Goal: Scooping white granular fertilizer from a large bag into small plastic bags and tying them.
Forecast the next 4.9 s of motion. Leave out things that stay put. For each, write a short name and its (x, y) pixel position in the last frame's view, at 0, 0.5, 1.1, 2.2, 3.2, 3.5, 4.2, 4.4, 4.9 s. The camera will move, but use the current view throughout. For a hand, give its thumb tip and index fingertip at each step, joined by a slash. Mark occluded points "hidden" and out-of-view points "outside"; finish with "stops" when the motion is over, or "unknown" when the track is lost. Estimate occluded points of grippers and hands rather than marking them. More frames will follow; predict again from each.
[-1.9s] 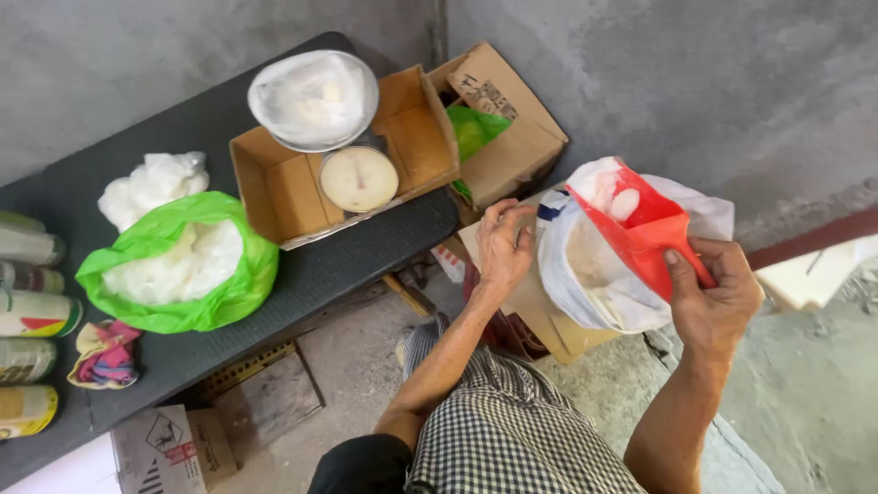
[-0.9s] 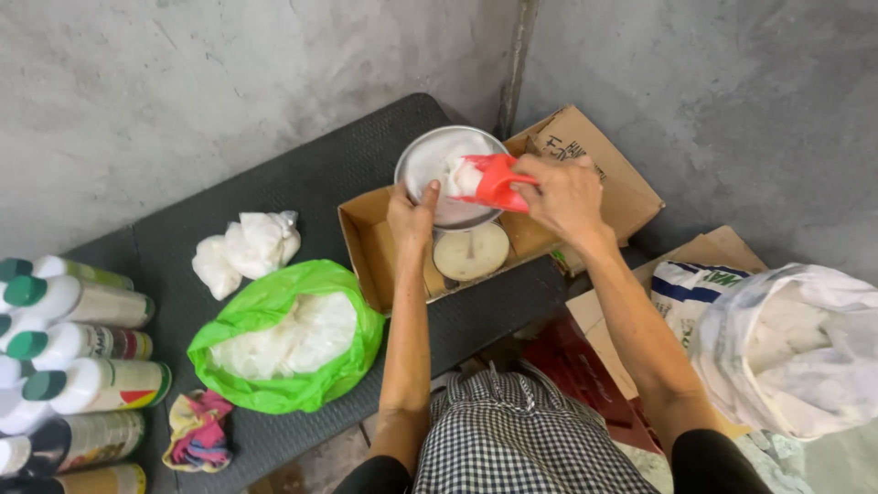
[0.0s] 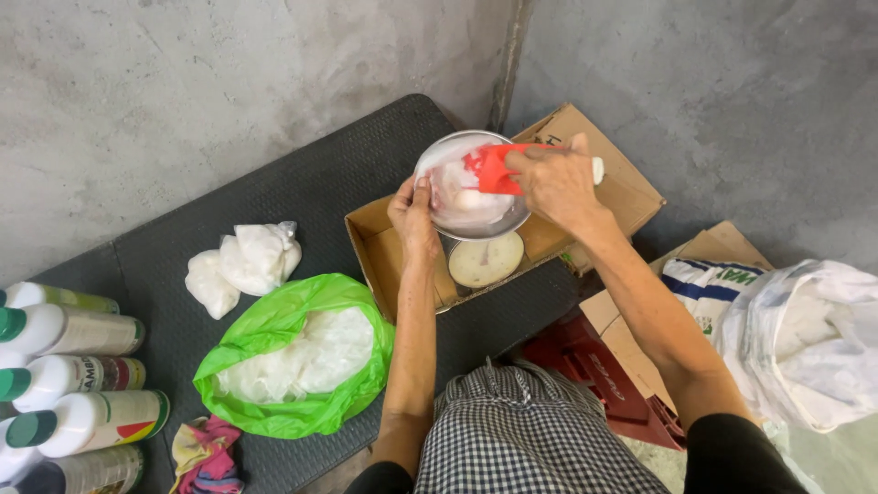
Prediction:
red plastic scoop: (502, 169) (526, 170) (779, 235) (734, 313) (750, 310) (790, 313) (739, 320) (741, 316) (732, 313)
small clear plastic bag of white fertilizer: (461, 189) (462, 184) (514, 181) stops
left hand: (424, 179)/(428, 170) (430, 184)/(425, 170) (595, 226)/(581, 200) (738, 343)/(731, 300) (756, 331)/(740, 293) (739, 325)/(730, 289) (754, 320)/(746, 289) (756, 322)/(748, 290) (750, 323)/(740, 290)
right hand: (525, 172)/(515, 169) (554, 179)/(555, 167) (835, 267)/(851, 264) (750, 323)/(760, 314) (756, 312)/(771, 306) (806, 330)/(822, 326) (758, 325)/(753, 318) (757, 318)/(756, 306) (741, 309)/(749, 301)

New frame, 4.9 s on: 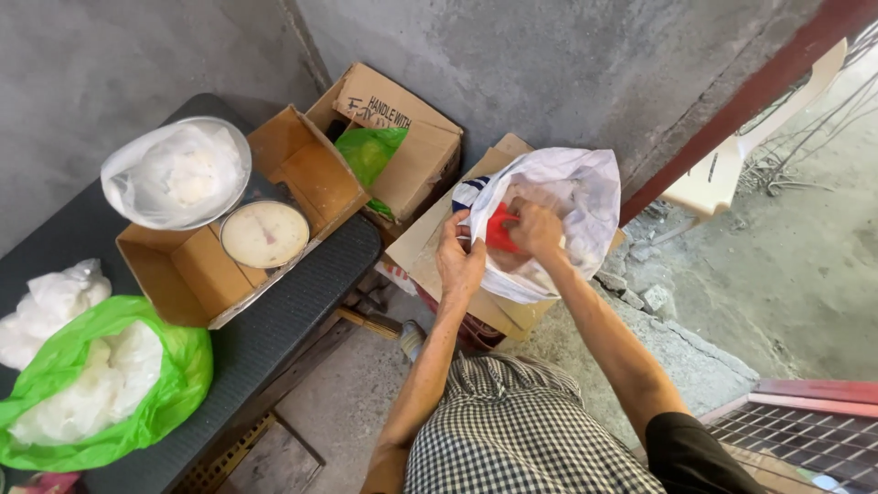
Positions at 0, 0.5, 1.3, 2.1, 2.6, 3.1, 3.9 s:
red plastic scoop: (502, 229) (536, 229) (559, 224) (543, 205) (414, 218) (227, 187) (170, 154)
small clear plastic bag of white fertilizer: (177, 174) (177, 174) (177, 174) (177, 174) (177, 174) (171, 198) (187, 195)
left hand: (480, 238)/(465, 211) (462, 216)/(446, 191) (477, 219)/(465, 199) (466, 240)/(458, 236) (361, 261)/(340, 246) (169, 241)/(142, 239) (142, 200)/(141, 187)
right hand: (508, 224)/(513, 214) (561, 241)/(572, 232) (586, 241)/(599, 235) (578, 214)/(590, 211) (443, 218)/(445, 201) (237, 187)/(239, 171) (181, 169)/(168, 171)

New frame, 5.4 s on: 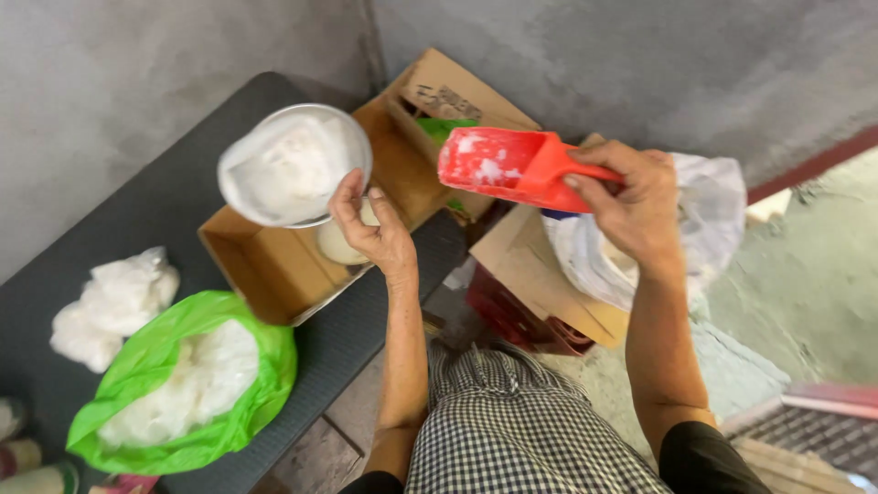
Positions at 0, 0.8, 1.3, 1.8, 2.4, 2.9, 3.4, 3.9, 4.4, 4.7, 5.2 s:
red plastic scoop: (514, 167) (654, 252) stops
small clear plastic bag of white fertilizer: (291, 167) (291, 167) (291, 167) (291, 167) (291, 167) (311, 200) (325, 190) (295, 173) (277, 160) (269, 152) (277, 150)
left hand: (374, 192)/(356, 174) (647, 209)/(654, 202) (639, 204)/(646, 204) (684, 220)/(677, 195) (466, 229)/(440, 209) (284, 257)/(259, 249) (282, 204)/(269, 191) (182, 153)/(162, 138) (104, 113)/(70, 90) (54, 102)/(24, 84) (320, 163)/(285, 140)
right hand: (571, 176)/(577, 164) (730, 190)/(705, 181) (724, 211)/(703, 194) (694, 187)/(686, 179) (521, 211)/(510, 195) (346, 176)/(343, 146) (329, 149)/(325, 134) (308, 71)/(294, 59) (282, 28)/(280, 19) outside outside

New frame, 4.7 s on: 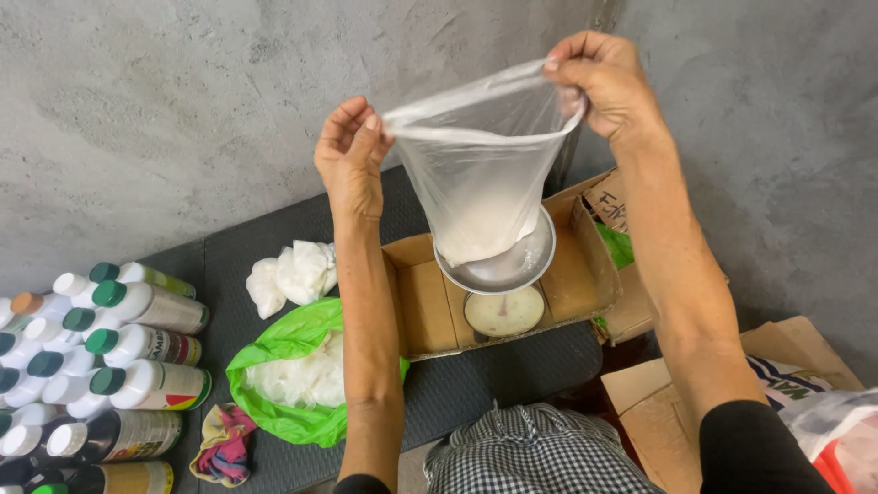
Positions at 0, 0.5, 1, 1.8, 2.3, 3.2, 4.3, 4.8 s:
small clear plastic bag of white fertilizer: (480, 199) (485, 199) (480, 199) (485, 220) (495, 235) (496, 242) (490, 246) (523, 214)
left hand: (372, 120)/(361, 102) (509, 221)/(488, 190) (471, 99)/(468, 98) (492, 250)/(454, 190) (502, 223)/(500, 220) (496, 236)/(505, 228) (501, 241)/(496, 228) (517, 204)/(517, 198)
right hand: (549, 66)/(553, 61) (504, 41)/(505, 32) (504, 225)/(517, 162) (469, 190)/(467, 183) (463, 196)/(467, 188) (540, 213)/(540, 161) (649, 244)/(633, 235) (516, 347)/(517, 347)

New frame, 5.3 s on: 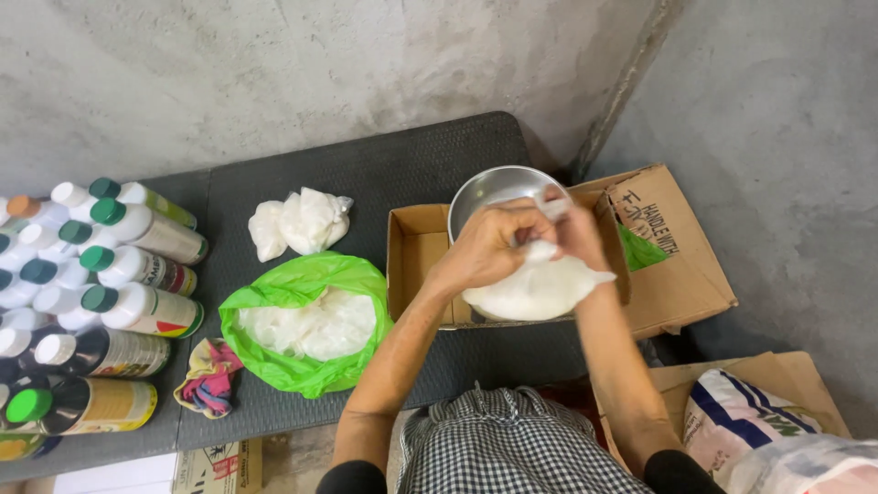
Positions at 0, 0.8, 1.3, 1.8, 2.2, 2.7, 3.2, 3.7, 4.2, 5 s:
small clear plastic bag of white fertilizer: (538, 283) (521, 225) (505, 230) (497, 222) (500, 223) (502, 235) (502, 228) (498, 223) (505, 225) (500, 207)
left hand: (556, 256)/(549, 243) (501, 205)/(510, 206) (492, 220)/(498, 216) (497, 217)/(499, 213) (496, 223)/(497, 214) (500, 223)/(504, 220) (505, 227)/(508, 220) (494, 221)/(499, 221) (507, 222)/(509, 218) (523, 207)/(513, 201)
right hand: (552, 204)/(543, 197) (608, 183)/(617, 132) (508, 228)/(509, 209) (499, 230)/(507, 203) (505, 218)/(519, 206) (512, 211)/(529, 198) (510, 219)/(516, 215) (503, 239)/(503, 229) (508, 216)/(512, 210) (516, 238)/(523, 205)

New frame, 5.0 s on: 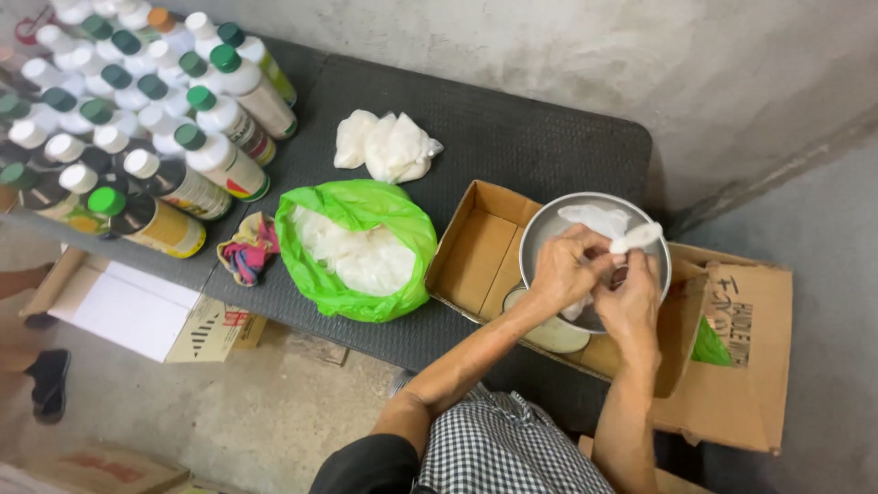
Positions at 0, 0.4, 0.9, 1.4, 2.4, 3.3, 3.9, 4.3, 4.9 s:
small clear plastic bag of white fertilizer: (593, 244) (602, 259) (431, 193) (365, 163) (352, 146) stops
empty clear plastic bag: hidden hidden hidden hidden hidden (375, 265) (360, 264) (369, 281) (355, 278)
left hand: (617, 257)/(610, 244) (590, 259)/(579, 232) (394, 185)/(436, 186) (357, 163)/(356, 154) (355, 175)/(361, 167) (367, 298)/(367, 291) (345, 245)/(352, 243) (371, 321)/(374, 312) (343, 253)/(340, 247)
right hand: (590, 279)/(616, 250) (617, 257)/(626, 248) (452, 184)/(467, 166) (388, 167)/(387, 166) (404, 175)/(404, 170) (378, 287)/(382, 265) (388, 243)/(392, 241) (371, 294)/(366, 282) (369, 280)/(379, 270)

